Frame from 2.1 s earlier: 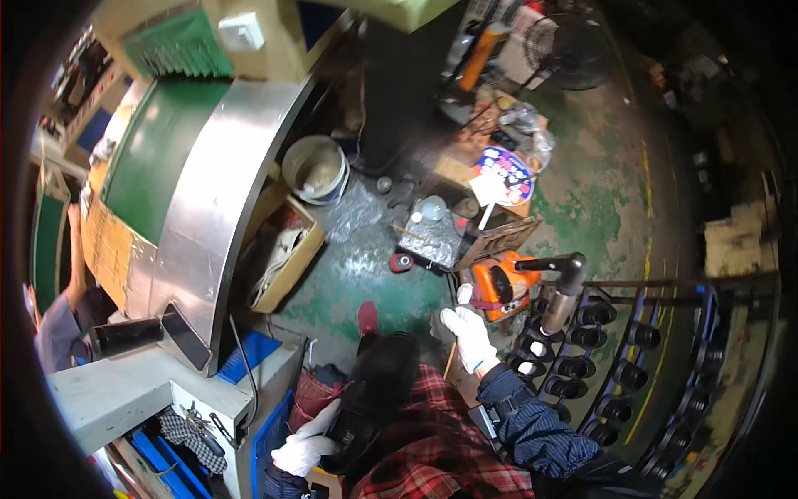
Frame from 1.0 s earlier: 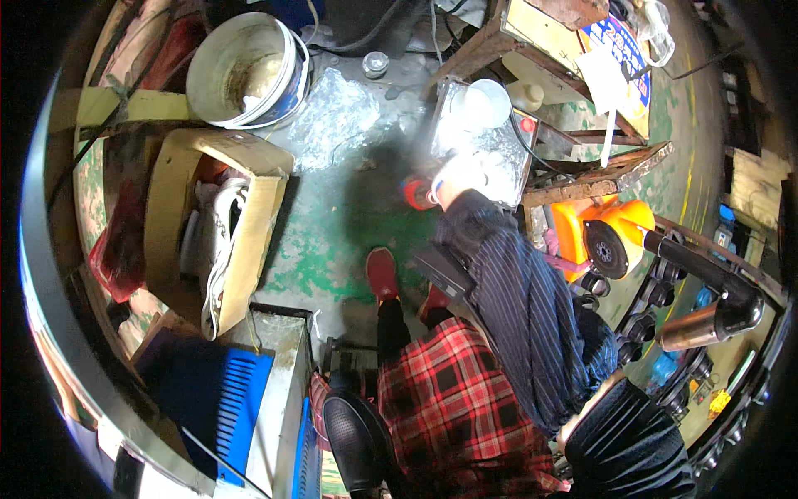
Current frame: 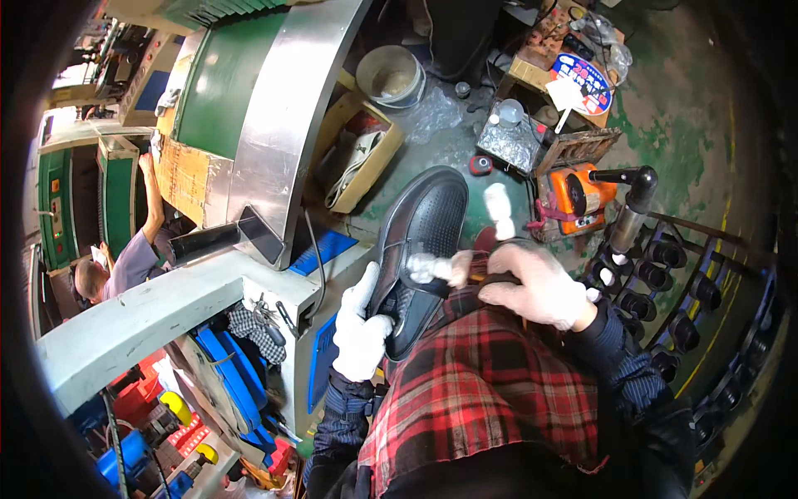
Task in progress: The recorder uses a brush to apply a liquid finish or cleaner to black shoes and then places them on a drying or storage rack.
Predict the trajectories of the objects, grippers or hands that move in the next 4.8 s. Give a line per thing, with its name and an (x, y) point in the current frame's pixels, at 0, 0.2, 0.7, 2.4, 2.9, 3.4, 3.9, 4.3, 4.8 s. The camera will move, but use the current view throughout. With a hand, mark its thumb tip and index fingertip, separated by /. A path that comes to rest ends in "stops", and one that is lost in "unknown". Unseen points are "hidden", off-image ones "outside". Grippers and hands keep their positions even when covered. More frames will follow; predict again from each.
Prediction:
black slip-on shoe: (418, 256) (417, 259) (427, 260) (414, 240) (409, 228) (401, 237) (472, 296) (543, 395) (545, 404)
wooden stick with white cotton swab: (503, 222) (518, 242) (537, 229) (503, 216) (530, 197) (537, 161) (564, 234) (606, 342) (638, 382)
wooden brush with stained cloth tip: (451, 268) (476, 300) (492, 288) (466, 274) (493, 214) (504, 170) hidden hidden hidden
dark gray rubbing pad: hidden hidden hidden hidden hidden hidden (549, 269) (588, 358) (596, 392)
left hand: (383, 322)/(370, 267) (385, 321)/(373, 268) (389, 321)/(380, 266) (367, 296)/(376, 244) (362, 278)/(371, 232) (358, 278)/(368, 243) (411, 325)/(435, 287) (507, 429)/(514, 422) (527, 434)/(548, 413)
right hand: (488, 295)/(496, 269) (509, 311)/(517, 288) (523, 301)/(537, 285) (502, 288)/(508, 269) (519, 244)/(525, 239) (511, 154)/(511, 156) (555, 256)/(544, 246) (598, 352)/(593, 343) (599, 390)/(602, 382)

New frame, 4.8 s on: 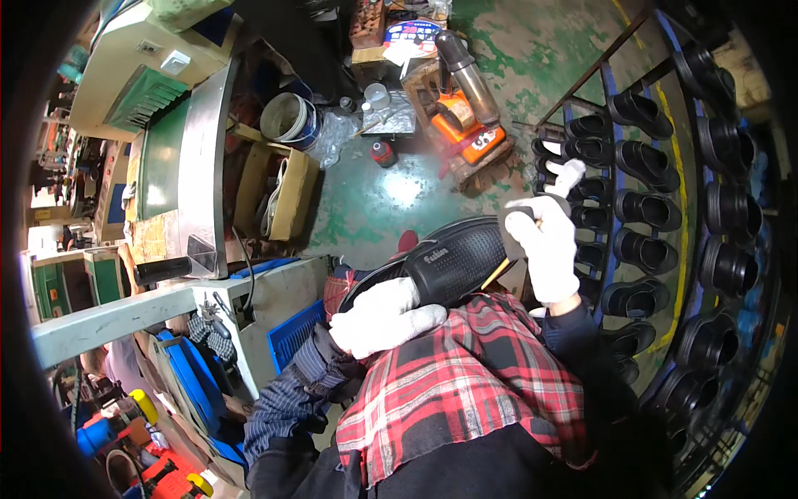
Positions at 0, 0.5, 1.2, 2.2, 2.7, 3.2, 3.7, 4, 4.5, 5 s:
black slip-on shoe: (436, 264) (414, 275) (374, 277) (354, 256) (390, 245) (364, 243) (313, 229) (303, 243) (282, 237) (291, 247)
wooden stick with white cotton swab: (561, 185) (465, 221) (391, 191) (375, 184) (394, 208) (390, 194) (353, 178) (330, 180) (421, 100) (333, 93)
dark gray rubbing pad: (512, 230) (440, 284) hidden hidden (388, 260) hidden hidden hidden hidden hidden
left hand: (438, 317)/(458, 282) (428, 327)/(444, 303) (438, 288)/(426, 289) (392, 279)/(404, 284) (377, 237)/(405, 232) (348, 228)/(367, 232) (296, 233)/(323, 223) (289, 249)/(315, 242) (275, 246)/(311, 255) (321, 293)/(326, 311)
right hand: (510, 222)/(512, 215) (437, 294)/(444, 283) (393, 240)/(415, 239) (387, 250)/(383, 241) (396, 268)/(406, 261) (392, 260)/(404, 250) (371, 220)/(386, 216) (348, 237)/(359, 236) (413, 153)/(419, 159) (327, 115)/(323, 119)

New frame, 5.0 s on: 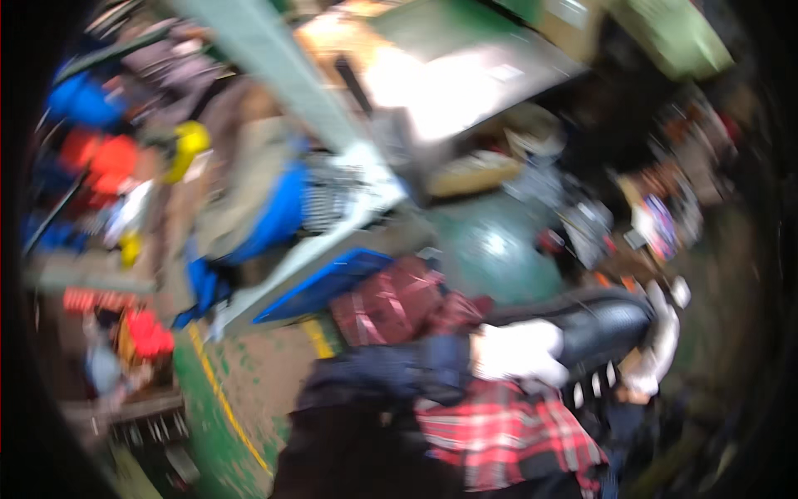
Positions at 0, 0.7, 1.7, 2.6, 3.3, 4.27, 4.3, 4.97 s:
black slip-on shoe: (580, 331) (590, 360) (571, 387) (577, 374) (573, 377) (572, 365) (571, 363) (614, 335)
wooden stick with white cotton swab: (677, 297) (677, 354) (636, 425) (594, 420) (603, 384) (620, 375) (603, 363) (618, 426)
dark gray rubbing pad: hidden (634, 384) (594, 423) (555, 436) (579, 411) (588, 392) (576, 385) (580, 429)
left hand: (564, 382)/(540, 384) (543, 399)/(556, 387) (539, 361)/(577, 347) (541, 356)/(578, 335) (539, 361)/(578, 344) (542, 342)/(575, 328) (542, 342)/(574, 328) (609, 307)/(609, 335)
right hand: (663, 298)/(652, 284) (641, 379)/(636, 363) (594, 420)/(594, 416) (551, 434)/(553, 427) (572, 410)/(574, 414) (579, 399)/(584, 398) (572, 397)/(575, 397) (584, 426)/(585, 424)

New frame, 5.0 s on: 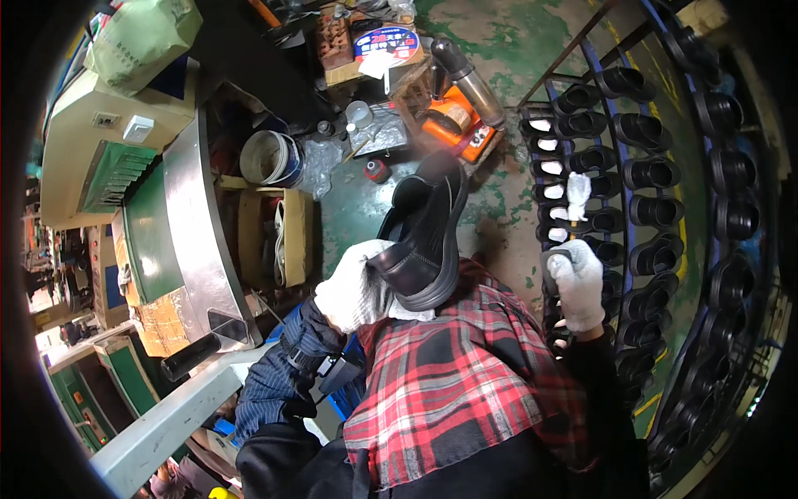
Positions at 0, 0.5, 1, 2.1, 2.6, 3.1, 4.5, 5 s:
black slip-on shoe: (424, 235) (459, 232) (525, 274) (544, 303) (577, 305) hidden hidden hidden
wooden stick with white cotton swab: (577, 210) (540, 211) (597, 247) hidden hidden (619, 340) hidden hidden
dark gray rubbing pad: (552, 268) (520, 267) (577, 309) hidden hidden hidden hidden hidden
left hand: (382, 242)/(420, 245) (444, 225)/(475, 238) (517, 270)/(534, 279) (515, 308)/(519, 319) (573, 301)/(576, 293) (747, 364)/(758, 348) unknown
right hand: (552, 261)/(550, 258) (509, 271)/(516, 265) (570, 313)/(575, 303) (555, 366)/(560, 362) (580, 365)/(583, 356) (585, 368)/(585, 359) unknown

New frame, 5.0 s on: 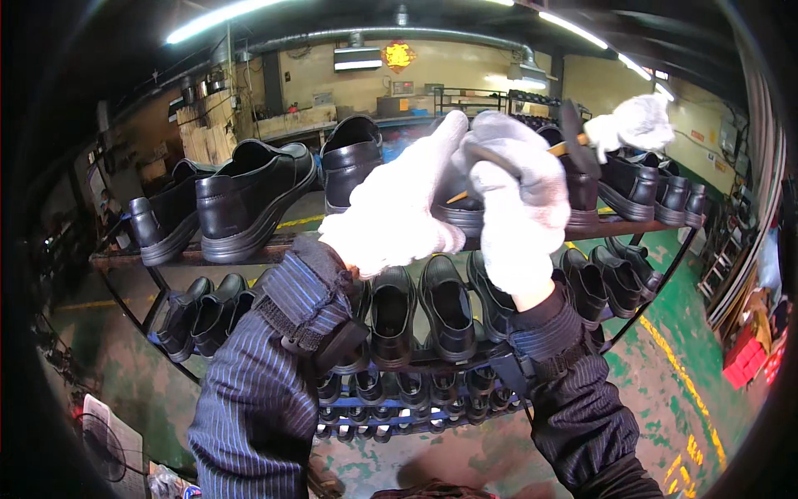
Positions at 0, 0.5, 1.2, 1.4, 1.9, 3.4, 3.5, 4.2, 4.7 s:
black slip-on shoe: (455, 181) (462, 174) (459, 179) (463, 178) (467, 176) (353, 492) (357, 498) outside outside
wooden stick with white cotton swab: (606, 133) (612, 183) (642, 188) (655, 201) (647, 174) (454, 392) (444, 396) (359, 460) outside
dark gray rubbing pad: (489, 158) (486, 202) (546, 191) (558, 198) (520, 197) (433, 440) (428, 443) (388, 491) outside
left hand: (446, 237)/(445, 123) (446, 235)/(458, 128) (445, 233)/(458, 136) (445, 234)/(461, 136) (448, 234)/(464, 136) outside outside outside outside
right hand: (480, 177)/(484, 143) (480, 216)/(485, 195) (540, 204)/(543, 184) (540, 209)/(546, 188) (517, 210)/(524, 191) (434, 447)/(431, 441) (427, 452)/(424, 446) (387, 498)/(386, 497) outside

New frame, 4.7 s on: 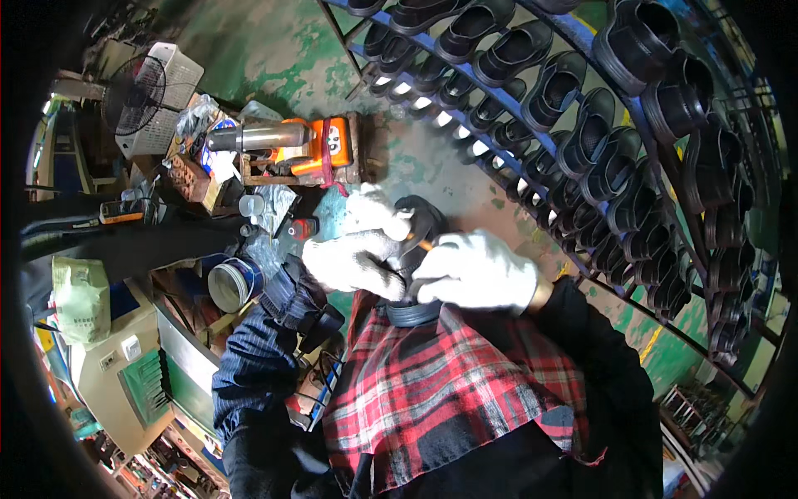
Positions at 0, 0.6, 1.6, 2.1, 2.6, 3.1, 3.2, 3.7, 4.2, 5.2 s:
black slip-on shoe: (414, 264) (410, 263) (401, 271) (398, 272) (399, 280) (406, 270) (399, 274) (405, 272) (402, 265) (395, 271)
wooden stick with white cotton swab: (391, 225) (383, 238) (404, 234) (433, 216) (398, 227) (372, 249) (405, 224) (410, 236) (427, 173) (346, 271)
dark gray rubbing pad: (424, 284) (422, 291) (428, 286) (444, 270) (420, 288) (409, 292) (439, 266) (444, 282) (440, 251) hidden
left hand: (392, 292)/(400, 279) (391, 297)/(413, 275) (378, 301)/(410, 258) (381, 297)/(404, 276) (384, 280)/(398, 254) (387, 284)/(399, 258) (385, 284)/(408, 271) (393, 282)/(411, 271) (387, 292)/(408, 273) (361, 271)/(368, 258)
right hand: (430, 295)/(424, 282) (434, 289)/(431, 283) (431, 297)/(423, 282) (446, 281)/(445, 266) (419, 298)/(419, 279) (415, 296)/(413, 282) (442, 272)/(445, 262) (448, 290)/(445, 275) (432, 269)/(438, 249) (383, 296)/(384, 289)

